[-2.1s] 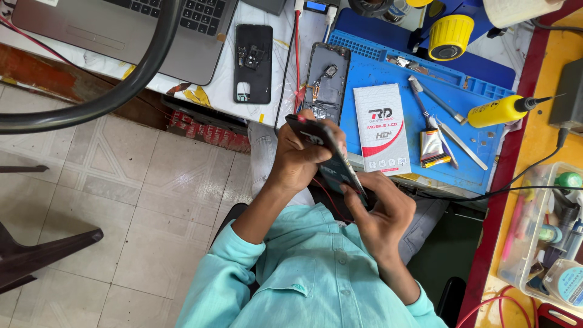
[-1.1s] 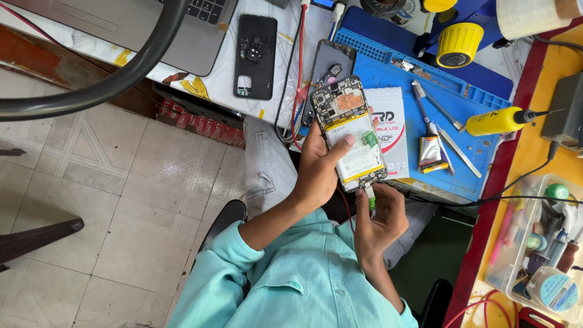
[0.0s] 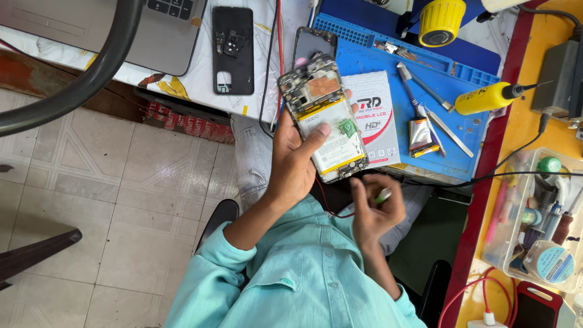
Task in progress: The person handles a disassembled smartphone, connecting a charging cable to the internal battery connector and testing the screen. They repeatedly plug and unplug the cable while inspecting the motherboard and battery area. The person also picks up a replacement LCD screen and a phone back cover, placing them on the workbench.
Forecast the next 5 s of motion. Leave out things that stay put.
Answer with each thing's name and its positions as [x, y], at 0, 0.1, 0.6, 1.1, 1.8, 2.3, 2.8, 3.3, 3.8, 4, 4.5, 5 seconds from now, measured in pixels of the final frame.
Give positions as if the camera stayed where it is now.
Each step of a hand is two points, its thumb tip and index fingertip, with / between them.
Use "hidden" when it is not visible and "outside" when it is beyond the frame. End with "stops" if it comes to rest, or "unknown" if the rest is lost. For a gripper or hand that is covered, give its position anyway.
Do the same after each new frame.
disassembled smartphone with exposed battery: [323, 120] [335, 127] [361, 151] [359, 152] [361, 141] [362, 148] [365, 156] [368, 174] [379, 185] [382, 189] stops
red charging cable with green-white plug: [326, 202] [331, 211] [359, 195] [358, 195] [288, 153] [348, 206] [286, 160] [297, 157] [308, 160] stops
left hand: [329, 131]/[322, 94] [337, 138]/[334, 100] [352, 166]/[357, 131] [353, 169]/[354, 137] [356, 163]/[358, 138] [354, 171]/[358, 138] [356, 175]/[365, 143] [352, 187]/[365, 158] [355, 203]/[363, 178] [358, 207]/[367, 185] stops
right hand: [359, 179]/[369, 179] [381, 174]/[390, 174] [378, 153]/[383, 145] [376, 155]/[385, 148] [363, 156]/[366, 141] [362, 162]/[371, 154] [364, 169]/[367, 157] [370, 187]/[367, 180] [375, 199]/[369, 197] [379, 205]/[373, 201] [378, 208]/[378, 206] [377, 208]/[378, 206]

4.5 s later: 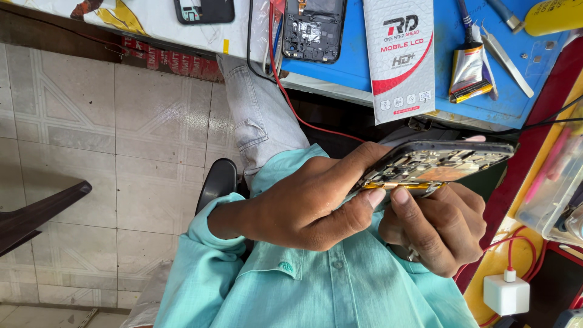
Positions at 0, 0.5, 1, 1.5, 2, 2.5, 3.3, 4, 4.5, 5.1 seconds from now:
disassembled smartphone with exposed battery: [414, 173] [417, 173] [418, 169] [418, 166] [416, 161] [413, 152] [405, 146] [407, 152] stops
red charging cable with green-white plug: [308, 126] [309, 124] [309, 128] [309, 134] [305, 130] [303, 123] [298, 122] [298, 124] [297, 125] [294, 128]
left hand: [376, 207]/[395, 159] [376, 203]/[394, 161] [386, 190]/[396, 160] [393, 184]/[398, 156] [390, 177]/[404, 146] [390, 163]/[392, 135] [391, 156]/[398, 120] [388, 167]/[393, 136] [386, 169]/[390, 129] [389, 168]/[395, 138]
right hand: [403, 187]/[403, 191] [402, 187]/[403, 191] [415, 187]/[431, 183] [410, 181]/[426, 136] [405, 172]/[420, 144] [400, 158]/[422, 134] [399, 152]/[425, 115] [402, 167]/[436, 120] [398, 164]/[418, 143] [399, 165]/[422, 137]

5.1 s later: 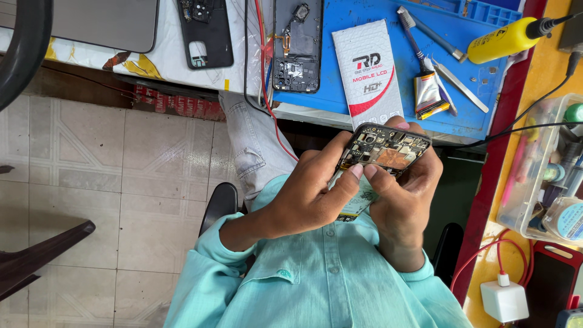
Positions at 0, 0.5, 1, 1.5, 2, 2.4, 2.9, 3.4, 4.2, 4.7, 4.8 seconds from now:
left hand: [362, 172]/[365, 149] [358, 171]/[364, 147] [361, 175]/[362, 145] [361, 174]/[367, 161] [360, 175]/[365, 160] [359, 173]/[362, 149] [358, 169]/[368, 145] [355, 165]/[368, 144] [355, 171]/[361, 149] [357, 174]/[362, 145] [359, 171]/[362, 143]
right hand: [370, 170]/[385, 146] [371, 174]/[385, 142] [369, 177]/[384, 146] [372, 179]/[387, 155] [366, 173]/[387, 153] [366, 167]/[388, 139] [371, 164]/[390, 131] [366, 164]/[405, 125] [362, 163]/[395, 129] [366, 165]/[398, 135] [366, 163]/[397, 136]

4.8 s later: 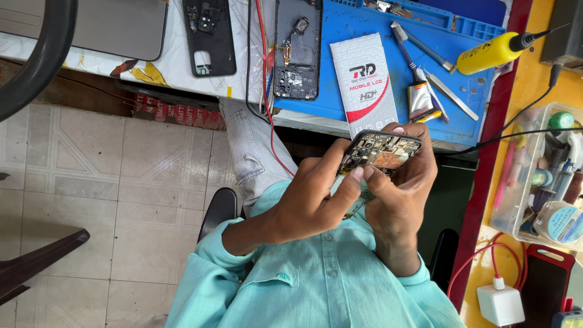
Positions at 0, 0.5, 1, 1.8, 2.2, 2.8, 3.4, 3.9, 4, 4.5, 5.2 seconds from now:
disassembled smartphone with exposed battery: [372, 163] [371, 163] [353, 163] [355, 167] [354, 164] [359, 166] stops
left hand: [359, 175]/[361, 149] [359, 171]/[360, 147] [344, 158]/[351, 140] [345, 167]/[349, 149] [345, 160]/[351, 146] [350, 163]/[358, 136] [347, 165]/[358, 140] [348, 167]/[356, 145] stops
right hand: [365, 168]/[393, 142] [367, 167]/[393, 135] [386, 166]/[394, 126] [371, 167]/[385, 151] [370, 164]/[384, 146] [375, 162]/[384, 146] [375, 165]/[383, 144] stops

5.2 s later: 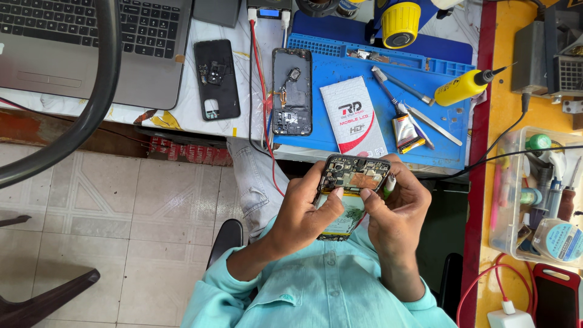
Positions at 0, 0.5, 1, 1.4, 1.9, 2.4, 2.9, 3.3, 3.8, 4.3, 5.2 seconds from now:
disassembled smartphone with exposed battery: [349, 194] [350, 193] [349, 192] [347, 190] [301, 155] [269, 145] [266, 143] [266, 144] [269, 145] [272, 146] [281, 142]
red charging cable with green-white plug: [276, 184] [275, 185] [275, 184] [277, 182] [325, 235] [310, 226] [307, 223] [307, 223] [308, 225] [308, 225] [253, 73]
left hand: [342, 193]/[346, 175] [335, 192]/[344, 178] [337, 189]/[345, 173] [341, 183]/[346, 169] [283, 140]/[292, 118] [243, 131]/[250, 112] [242, 134]/[245, 113] [242, 134]/[244, 113] [246, 137]/[248, 116] [252, 137]/[253, 116] [269, 138]/[270, 120]
right hand: [363, 193]/[369, 173] [365, 190]/[371, 169] [364, 188]/[369, 170] [361, 183]/[370, 165] [366, 178]/[355, 155] [327, 202]/[334, 196] [316, 203]/[327, 203] [316, 203]/[325, 202] [317, 202]/[324, 199] [317, 202]/[323, 201] [296, 197]/[309, 156]

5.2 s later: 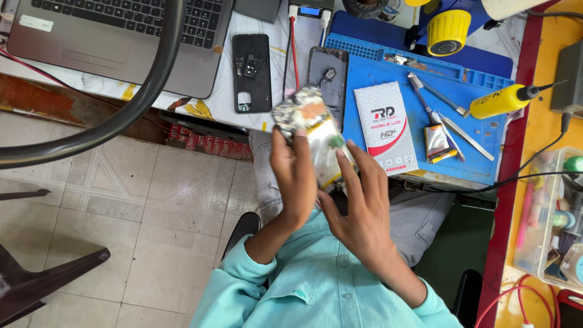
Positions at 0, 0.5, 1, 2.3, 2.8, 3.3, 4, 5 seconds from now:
disassembled smartphone with exposed battery: [314, 137] [366, 149] [352, 162] [337, 224] [326, 197] [343, 185] [342, 187] [344, 183]
red charging cable with green-white plug: [295, 68] [339, 229] [341, 231] [296, 156] [301, 129] stops
left hand: [303, 132]/[305, 115] [355, 157]/[351, 125] [355, 157]/[353, 139] [307, 244]/[341, 227] [352, 215]/[356, 195] [353, 185]/[357, 158] [352, 190]/[360, 156] [355, 176]/[360, 150]
right hand: [322, 193]/[342, 152] [363, 183]/[365, 141] [381, 173]/[362, 160] [362, 201]/[362, 198] [352, 206]/[362, 197] [376, 186]/[372, 181] [371, 191]/[370, 187] [375, 178]/[374, 179]

